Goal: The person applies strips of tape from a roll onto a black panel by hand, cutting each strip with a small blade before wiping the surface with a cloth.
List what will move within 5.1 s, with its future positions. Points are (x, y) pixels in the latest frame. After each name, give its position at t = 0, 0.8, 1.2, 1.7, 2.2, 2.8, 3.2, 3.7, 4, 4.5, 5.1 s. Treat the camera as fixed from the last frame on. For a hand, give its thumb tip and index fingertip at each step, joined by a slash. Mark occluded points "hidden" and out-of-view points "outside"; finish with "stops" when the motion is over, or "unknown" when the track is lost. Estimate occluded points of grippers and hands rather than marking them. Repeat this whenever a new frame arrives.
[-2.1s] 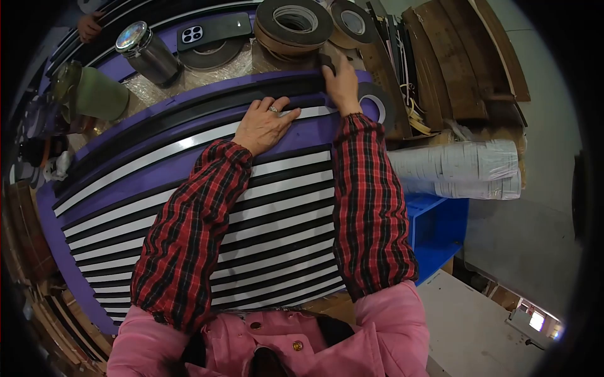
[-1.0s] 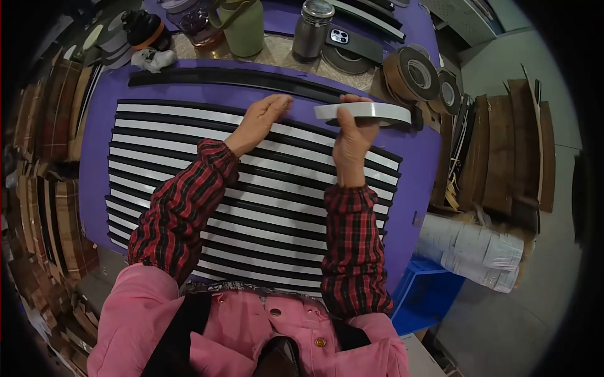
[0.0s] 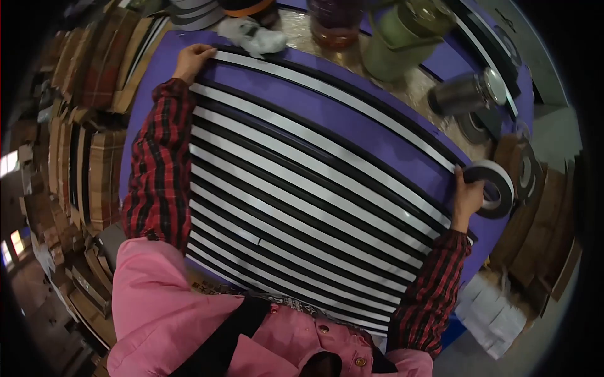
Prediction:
roll of white-backed black tape: (488, 188) (471, 202) (501, 258) (492, 239) (495, 236) (495, 236) (495, 236) (494, 238) (520, 233) (499, 226) (499, 226)
small dark cutting blade: (502, 202) (502, 202) (502, 202) (502, 202) (500, 190) (481, 231) (494, 228) (489, 174) stops
white wiping cloth: (252, 37) (252, 37) (252, 37) (252, 37) (252, 37) (252, 37) (252, 37) (252, 37) (252, 37) (252, 37) (357, 226)
long black panel strip: (354, 100) (369, 130) (376, 133) (383, 137) (377, 141) (383, 143) (384, 145) (398, 154) (396, 152) (383, 143) (395, 193)
left hand: (215, 50)/(213, 51) (379, 137)/(383, 130) (439, 204)/(449, 193) (439, 202)/(449, 194) (469, 218)/(476, 216) (470, 218)/(477, 214) (469, 216)/(476, 214) (470, 219)/(476, 214) (470, 220)/(477, 216) (388, 136)/(389, 125) (342, 292)/(363, 290)
right hand: (456, 165)/(473, 175) (442, 189)/(461, 192) (500, 242)/(499, 245) (481, 226)/(488, 237) (502, 193)/(508, 196) (483, 235)/(483, 235) (493, 234)/(494, 233) (490, 223)/(495, 232) (510, 226)/(521, 228) (475, 254)/(482, 248) (361, 282)/(386, 264)

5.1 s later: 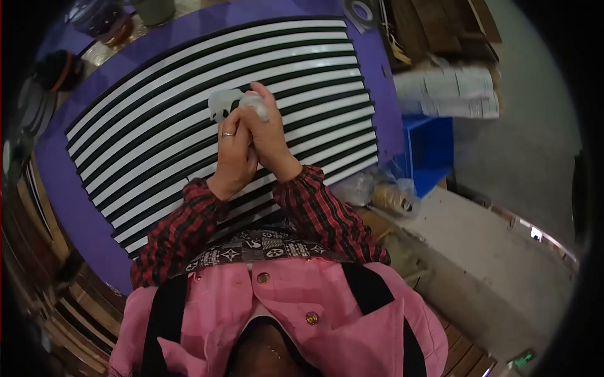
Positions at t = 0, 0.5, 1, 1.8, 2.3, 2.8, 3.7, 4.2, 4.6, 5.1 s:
white wiping cloth: (236, 104) (253, 166) (224, 167) (210, 151) (286, 80) (358, 84) (372, 58) (333, 26) (140, 102) (322, 10)
left hand: (254, 137)/(253, 111) (225, 206)/(214, 191) (210, 199)/(198, 186) (192, 181)/(181, 166) (187, 182)/(177, 168) (174, 149)/(163, 134) (165, 116)/(154, 102) (121, 98)/(112, 85) stops
right hand: (246, 109)/(257, 87) (261, 201)/(269, 182) (262, 199)/(252, 190) (238, 173)/(224, 165) (292, 103)/(291, 87) (362, 98)/(357, 83) (374, 69)/(371, 54) (331, 38)/(334, 27) (143, 109)/(132, 93) (322, 17)/(324, 9)

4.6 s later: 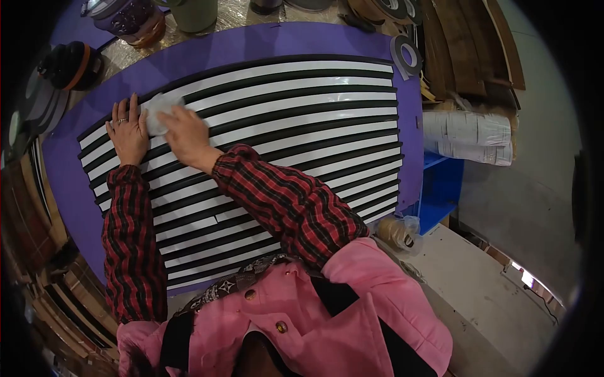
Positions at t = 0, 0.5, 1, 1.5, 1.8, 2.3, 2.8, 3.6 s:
white wiping cloth: (162, 111) (374, 52) (146, 84) (233, 58) (193, 66) (196, 68) (104, 127) (125, 132)
left hand: (143, 115)/(134, 97) (144, 112)/(135, 95) (141, 116)/(133, 97) (229, 84)/(241, 61) (183, 91)/(199, 68) (189, 94)/(197, 69) (95, 149)/(100, 130) (118, 154)/(123, 136)
right hand: (170, 134)/(159, 114) (371, 57)/(374, 48) (136, 102)/(134, 88) (296, 45)/(305, 29) unknown

